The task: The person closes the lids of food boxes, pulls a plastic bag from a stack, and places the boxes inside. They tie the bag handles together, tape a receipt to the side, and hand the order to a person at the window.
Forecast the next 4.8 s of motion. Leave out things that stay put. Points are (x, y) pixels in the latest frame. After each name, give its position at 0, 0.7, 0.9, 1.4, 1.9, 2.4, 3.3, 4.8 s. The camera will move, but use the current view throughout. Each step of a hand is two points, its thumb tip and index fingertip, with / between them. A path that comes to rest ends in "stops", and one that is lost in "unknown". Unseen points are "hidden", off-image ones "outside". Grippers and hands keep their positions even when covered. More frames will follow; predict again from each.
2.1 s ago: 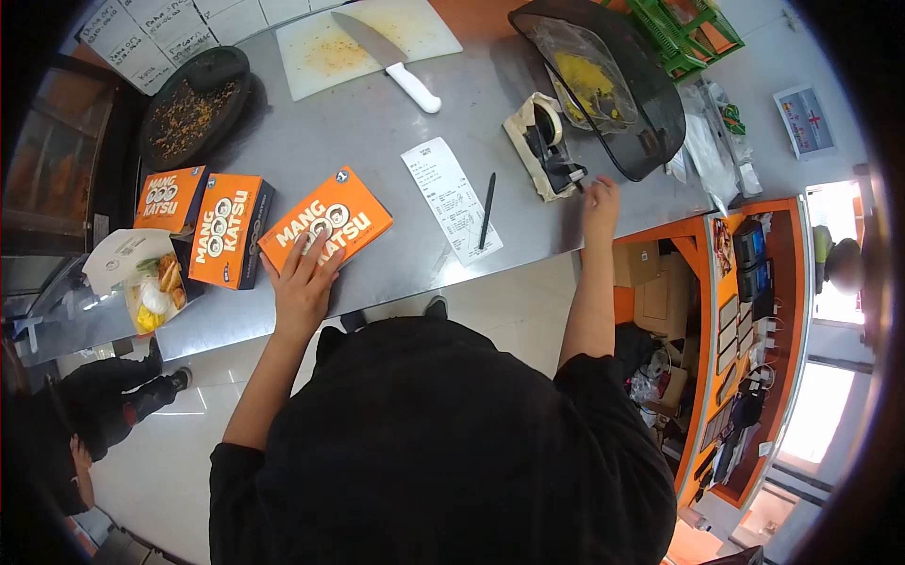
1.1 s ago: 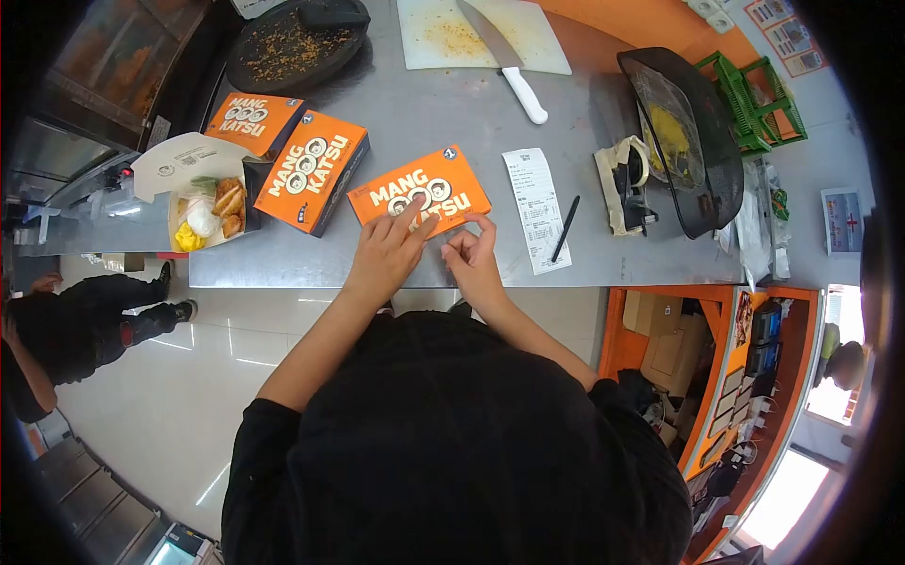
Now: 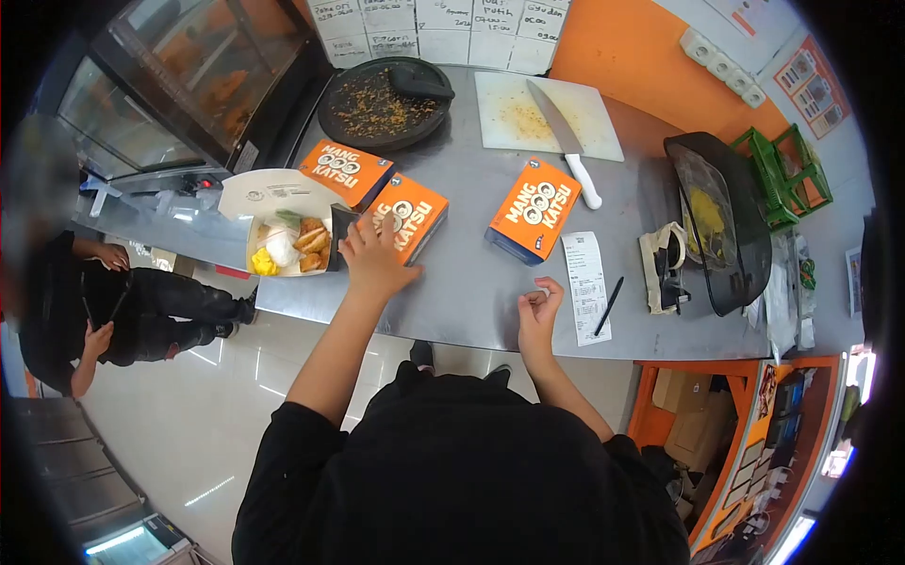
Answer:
orange Mang Katsu food box: (403, 220) (541, 196) stops
orange Mang Katsu food box: (288, 233) (288, 233) (288, 233) (287, 239) (332, 285) (429, 258) (435, 269) (433, 257)
left hand: (414, 270)/(386, 216) (521, 185)/(493, 133) (279, 118)/(270, 123) (268, 250)/(251, 224) (310, 303)/(286, 282) (404, 260)/(366, 236) (404, 250)/(378, 233) (391, 284)/(418, 279)
right hand: (520, 300)/(539, 282) (518, 307)/(525, 294) (472, 287)/(470, 276) (311, 237)/(328, 231) (360, 288)/(382, 248) (459, 261)/(483, 233) (460, 263)/(495, 252) (459, 301)/(449, 275)

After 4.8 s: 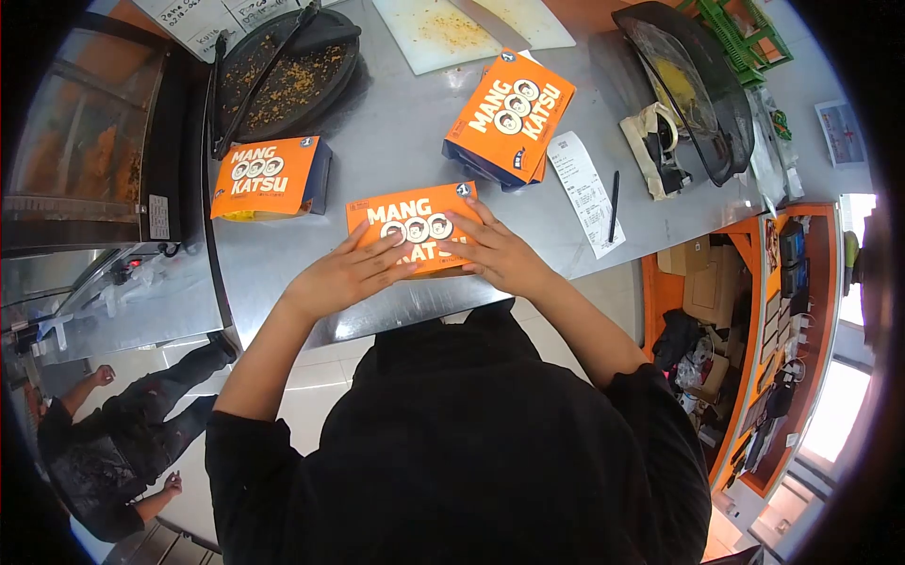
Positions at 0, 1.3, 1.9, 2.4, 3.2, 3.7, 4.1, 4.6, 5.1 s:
orange Mang Katsu food box: (414, 230) (415, 232) (416, 234) (410, 235) (399, 235) (400, 237) (393, 239) (397, 238) (399, 234)
left hand: (381, 282)/(410, 264) (417, 285)/(429, 272) (417, 287)/(431, 271) (430, 277)/(419, 262) (429, 277)/(413, 249) (429, 276)/(410, 251) (426, 286)/(415, 263) stops
right hand: (464, 268)/(443, 245) (697, 169)/(684, 168) (688, 195)/(688, 197) (462, 271)/(453, 228) (447, 265)/(457, 227) (440, 265)/(447, 227) (442, 254)/(436, 220) (445, 257)/(443, 235) (449, 267)/(446, 245)

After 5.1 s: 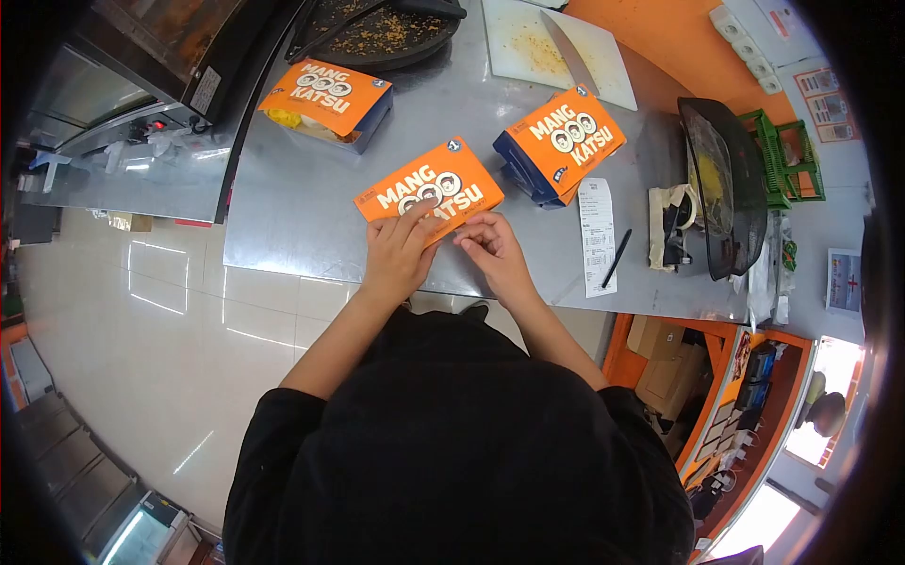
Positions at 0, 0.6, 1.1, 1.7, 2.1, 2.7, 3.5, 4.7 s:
orange Mang Katsu food box: (430, 195) (429, 194) (434, 185) (453, 184) stops
orange Mang Katsu food box: (327, 102) (327, 102) (327, 102) (330, 123) (296, 180) (301, 178) (279, 172) (457, 184)
left hand: (434, 247)/(437, 221) (433, 243)/(450, 218) (438, 245)/(457, 218) (287, 184)/(285, 182) (267, 201)/(259, 150) (263, 217)/(274, 176) (272, 222)/(273, 199) (423, 242)/(434, 224)
right hand: (463, 243)/(468, 223) (456, 239)/(471, 219) (462, 229)/(484, 221) (360, 117)/(372, 107) (316, 205)/(298, 152) (319, 217)/(292, 184) (324, 199)/(301, 163) (687, 245)/(679, 253)

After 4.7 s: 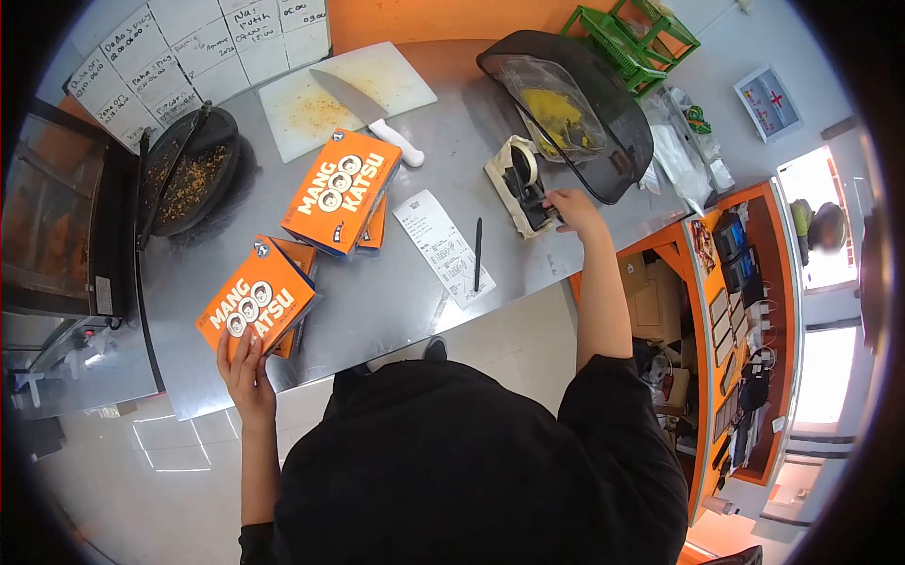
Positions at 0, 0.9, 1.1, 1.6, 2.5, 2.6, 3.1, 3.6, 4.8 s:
orange Mang Katsu food box: (256, 299) (253, 302) (255, 303) (268, 298) (274, 293) (273, 290) (262, 297) (266, 308) (266, 308)
left hand: (261, 355)/(258, 338) (259, 354)/(257, 339) (259, 357)/(258, 344) (270, 347)/(261, 340) (269, 349)/(265, 319) (269, 352)/(267, 322) (372, 354)/(373, 318) (569, 314)/(580, 310) (683, 208)/(690, 206)
right hand: (546, 195)/(545, 206) (555, 231)/(555, 241) (557, 233)/(559, 230) (316, 327)/(325, 309) (284, 329)/(308, 315) (297, 322)/(318, 308) (495, 336)/(495, 329) (607, 297)/(602, 291) (691, 189)/(693, 185)

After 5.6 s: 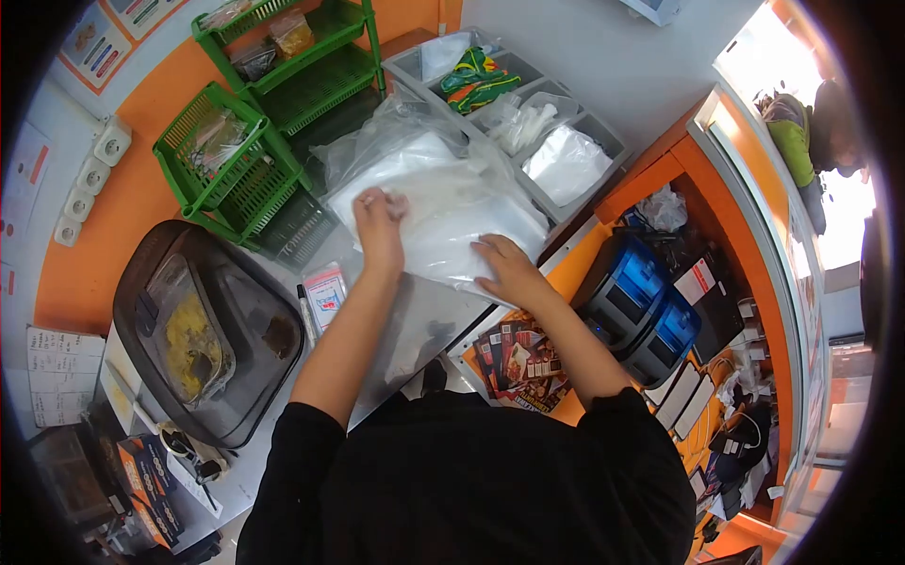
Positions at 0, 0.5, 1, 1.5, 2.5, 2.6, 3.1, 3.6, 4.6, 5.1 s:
clear plastic bag: (452, 226) (440, 211) (554, 221) (544, 313) (437, 354) (433, 363) (408, 333) (398, 340) (369, 255) (408, 314)
left hand: (379, 193)/(379, 188) (478, 327)/(494, 307) (477, 309)/(486, 303) (463, 296)/(472, 280) (407, 349)/(403, 340) (402, 372)/(394, 355) (310, 332)/(299, 323) (293, 341)/(287, 344) (221, 255)/(215, 237) (350, 328)/(335, 295)
right hand: (482, 271)/(480, 259) (475, 244)/(468, 237) (680, 94)/(660, 106) (638, 253)/(632, 254) (403, 371)/(406, 361) (424, 369)/(419, 360) (507, 297)/(504, 276) (510, 273)/(515, 272) (547, 153)/(527, 153) (458, 317)/(423, 269)

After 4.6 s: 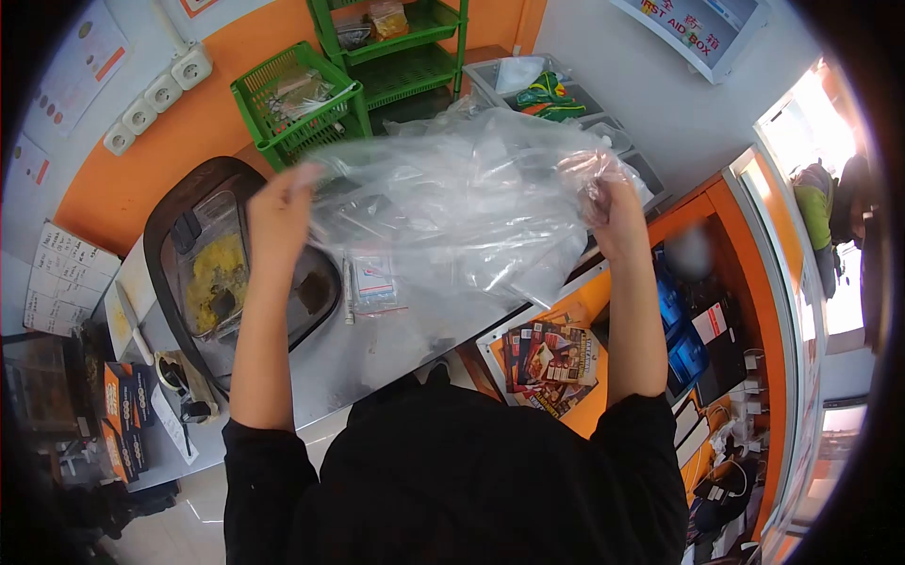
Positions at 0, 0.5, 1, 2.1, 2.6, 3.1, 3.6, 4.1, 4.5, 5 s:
clear plastic bag: (452, 212) (472, 275) (490, 277) (472, 273) (467, 282) (470, 284) (472, 289) (471, 294) (467, 294) (431, 249)
thin disposable plastic gloves: (615, 191) (615, 191) (611, 187) (656, 191) (609, 198) (660, 202) (616, 210) (623, 204) (608, 212) (618, 198)
left hand: (304, 181)/(300, 165) (408, 281)/(409, 242) (426, 243)/(400, 242) (349, 241)/(366, 259) (358, 236)/(365, 258) (356, 243)/(364, 260) (363, 242)/(367, 257) (361, 249)/(368, 261) (352, 247)/(367, 255) (244, 199)/(261, 171)
right hand: (613, 164)/(597, 160) (521, 281)/(493, 238) (612, 196)/(612, 185) (644, 150)/(635, 151) (615, 193)/(615, 186) (667, 174)/(670, 163) (618, 211)/(618, 207) (660, 169)/(660, 163) (604, 229)/(605, 214) (642, 171)/(643, 166)

